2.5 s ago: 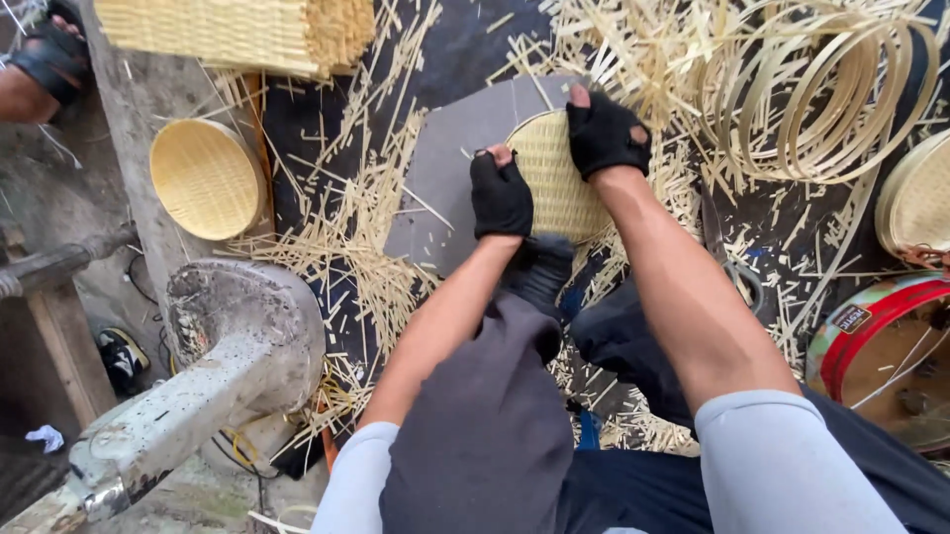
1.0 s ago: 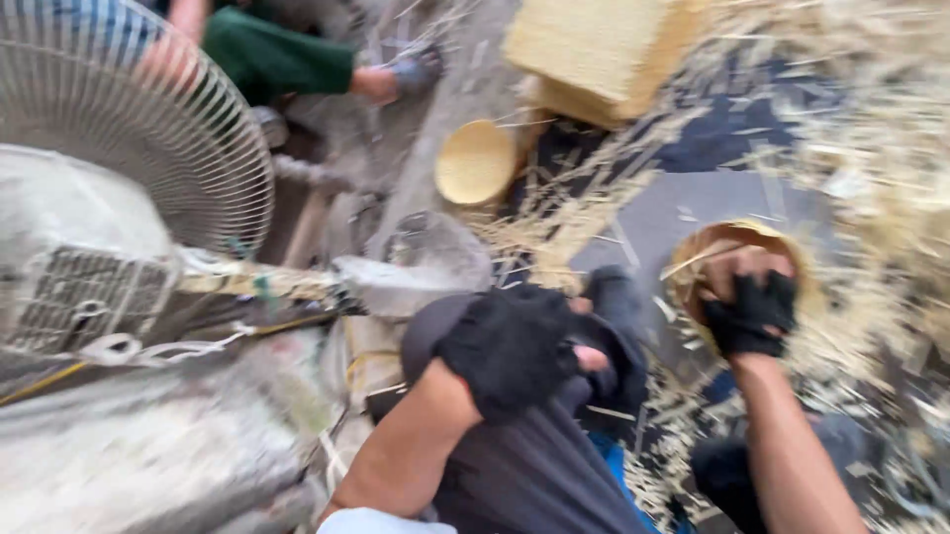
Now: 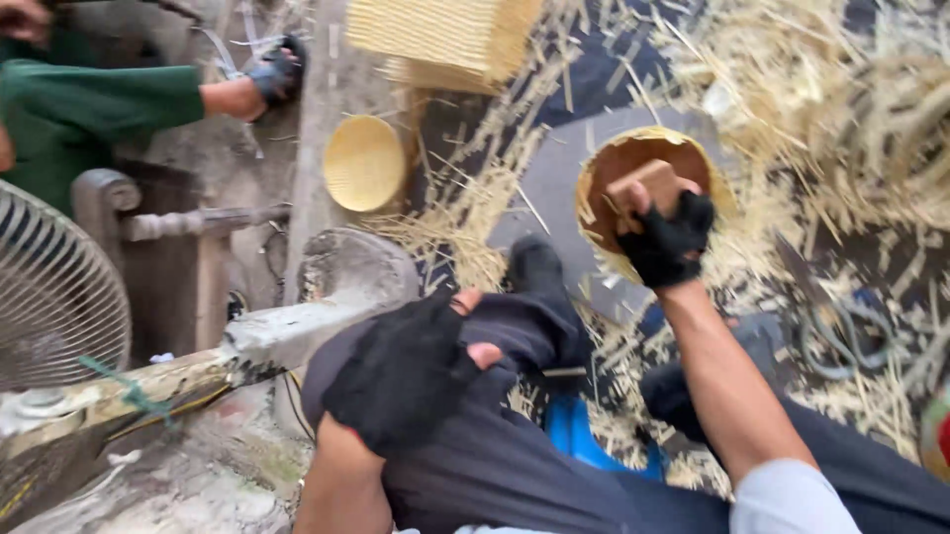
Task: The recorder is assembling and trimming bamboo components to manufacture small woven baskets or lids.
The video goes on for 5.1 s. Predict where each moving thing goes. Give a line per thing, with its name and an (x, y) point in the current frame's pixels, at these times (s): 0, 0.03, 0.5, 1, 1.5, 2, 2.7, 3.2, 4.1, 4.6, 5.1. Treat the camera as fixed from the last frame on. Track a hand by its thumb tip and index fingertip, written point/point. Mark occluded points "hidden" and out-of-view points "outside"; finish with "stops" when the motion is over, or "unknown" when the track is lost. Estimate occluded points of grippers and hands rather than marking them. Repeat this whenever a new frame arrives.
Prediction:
round woven bamboo basket: (653, 200) (652, 203) (637, 216) hidden hidden hidden hidden hidden hidden hidden hidden
round wooden mold with block handle: (649, 197) (648, 200) (659, 216) hidden hidden hidden hidden hidden hidden hidden hidden
large metal scissors: (821, 304) (821, 304) (821, 304) (821, 304) (788, 287) (874, 274) (798, 294) (822, 294) (807, 313) (804, 313) (821, 314)
left hand: (490, 347)/(474, 292) (490, 348)/(473, 292) (498, 276)/(471, 209) unknown
right hand: (625, 218)/(636, 183) (627, 219)/(637, 184) (641, 245)/(717, 179) (815, 233)/(837, 242) (822, 321)/(835, 303) (877, 362)/(922, 323) (829, 370)/(868, 340) (866, 367)/(890, 368) (844, 399)/(906, 371) (855, 402)/(908, 370) (866, 396)/(923, 371)

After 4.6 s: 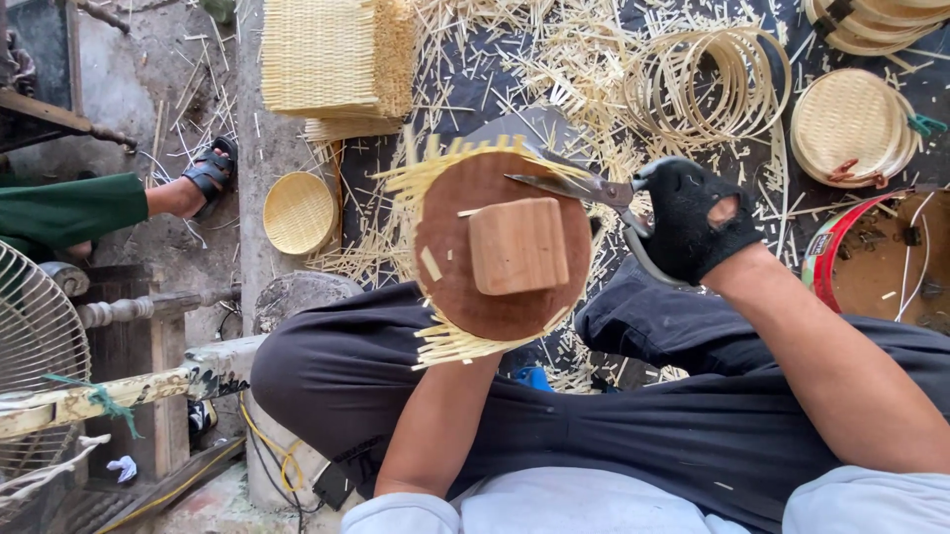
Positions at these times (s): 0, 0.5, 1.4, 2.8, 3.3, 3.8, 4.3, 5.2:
large metal scissors: (612, 194) (620, 189) (619, 200) (623, 197) (629, 200) (629, 191) (621, 198) (656, 187)
right hand: (638, 218)/(650, 182) (640, 211)/(653, 176) (642, 215)/(659, 204) (648, 211)/(661, 193) (654, 218)/(669, 198) (659, 206)/(670, 192) (646, 213)/(652, 180) (670, 209)/(686, 167)

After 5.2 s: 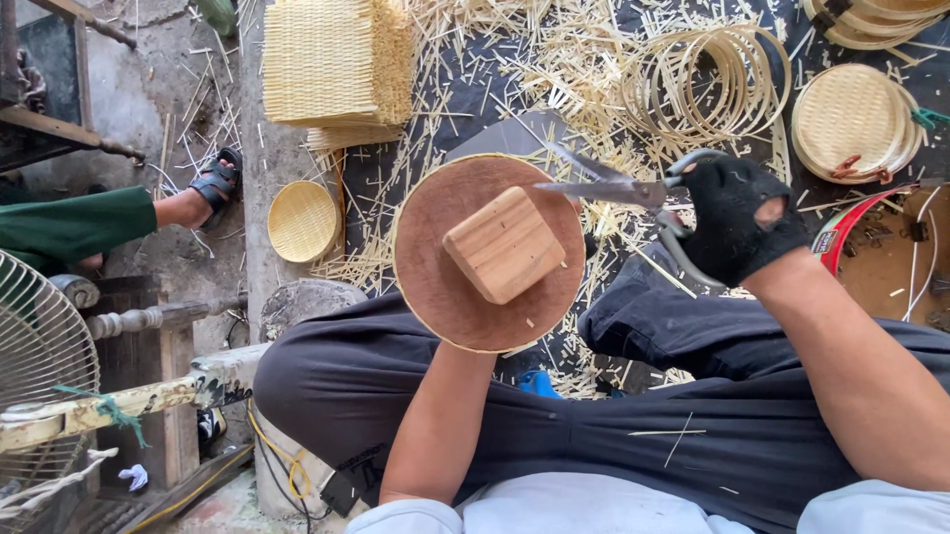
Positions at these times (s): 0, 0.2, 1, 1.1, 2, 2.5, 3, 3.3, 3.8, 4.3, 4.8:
round woven bamboo basket: hidden hidden hidden hidden hidden hidden (478, 281) (271, 228) (423, 150) (518, 156) (532, 141)
round wooden mold with block handle: hidden hidden hidden hidden hidden hidden (480, 279) (272, 225) (429, 149) (520, 173) (535, 158)
large metal scissors: (647, 194) (624, 199) (632, 211) (637, 212) (685, 197) (653, 227) (797, 140) (738, 225) (686, 299) stops
right hand: (663, 214)/(677, 173) (654, 212)/(664, 179) (654, 230)/(663, 193) (660, 224)/(667, 192) (695, 220)/(708, 188) (682, 218)/(697, 207) (864, 213)/(895, 192) (784, 278)/(804, 274) (593, 165)/(576, 179) (544, 149)/(539, 147) (551, 136)/(546, 127)

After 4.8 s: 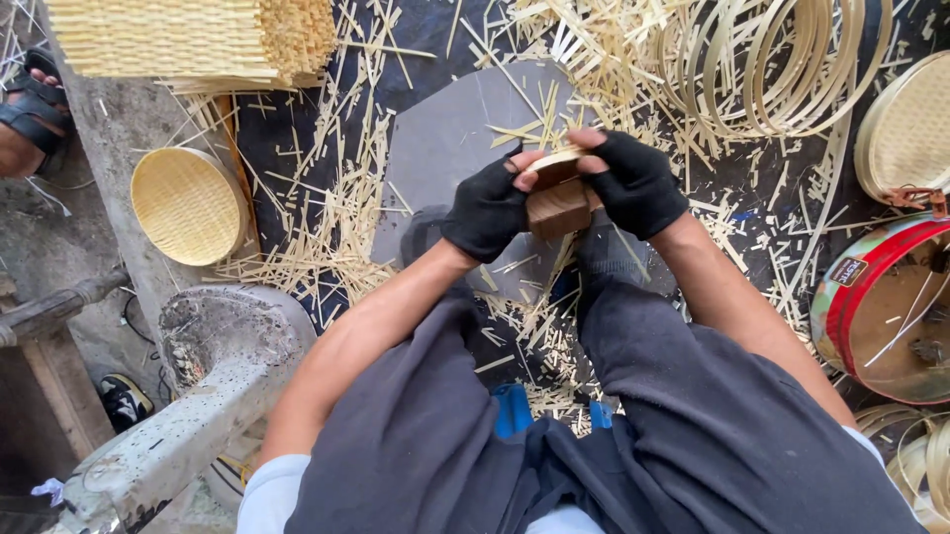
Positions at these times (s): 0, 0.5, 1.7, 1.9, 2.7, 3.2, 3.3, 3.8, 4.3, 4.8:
round woven bamboo basket: (555, 163) (544, 171) (542, 170) (549, 163) (546, 177) (554, 172) (551, 170) (534, 158) (533, 196) (536, 197)
round wooden mold with block handle: (558, 194) (544, 203) (547, 202) (552, 176) (548, 196) (557, 200) (553, 195) (539, 171) (541, 205) (541, 205)
left hand: (532, 171)/(537, 152) (524, 176)/(529, 145) (523, 175)/(530, 157) (494, 167)/(503, 148) (503, 178)/(511, 159) (521, 184)/(533, 156) (518, 182)/(529, 157) (492, 175)/(498, 152) (519, 203)/(518, 185) (513, 186)/(515, 172)
right hand: (587, 160)/(580, 138) (576, 160)/(567, 152) (569, 161)/(561, 149) (615, 143)/(604, 121) (600, 154)/(591, 131) (601, 161)/(588, 146) (592, 161)/(578, 148) (555, 191)/(594, 152) (517, 230)/(566, 178) (520, 224)/(568, 187)

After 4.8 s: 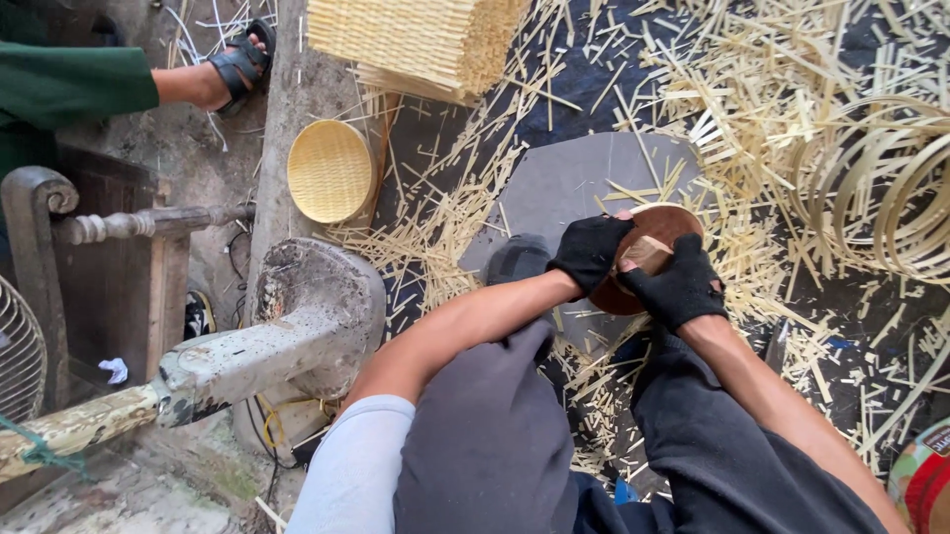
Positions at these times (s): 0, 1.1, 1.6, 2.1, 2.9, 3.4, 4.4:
round woven bamboo basket: (643, 249) (605, 252) (351, 151) (320, 174) (324, 176) (322, 178) hidden
round wooden mold with block handle: (646, 258) (757, 221) (650, 241) (646, 243) (649, 242) (649, 242) (635, 243)
left hand: (624, 233)/(630, 223) (560, 231)/(564, 220) (324, 199)/(319, 192) (315, 222)/(307, 217) (318, 222)/(314, 215) (317, 224)/(318, 219) (378, 65)/(377, 76)
right hand: (622, 268)/(676, 250) (741, 236)/(790, 228) (660, 278)/(673, 243) (663, 285)/(672, 260) (670, 284)/(676, 261) (669, 285)/(675, 264) (687, 271)/(696, 264)

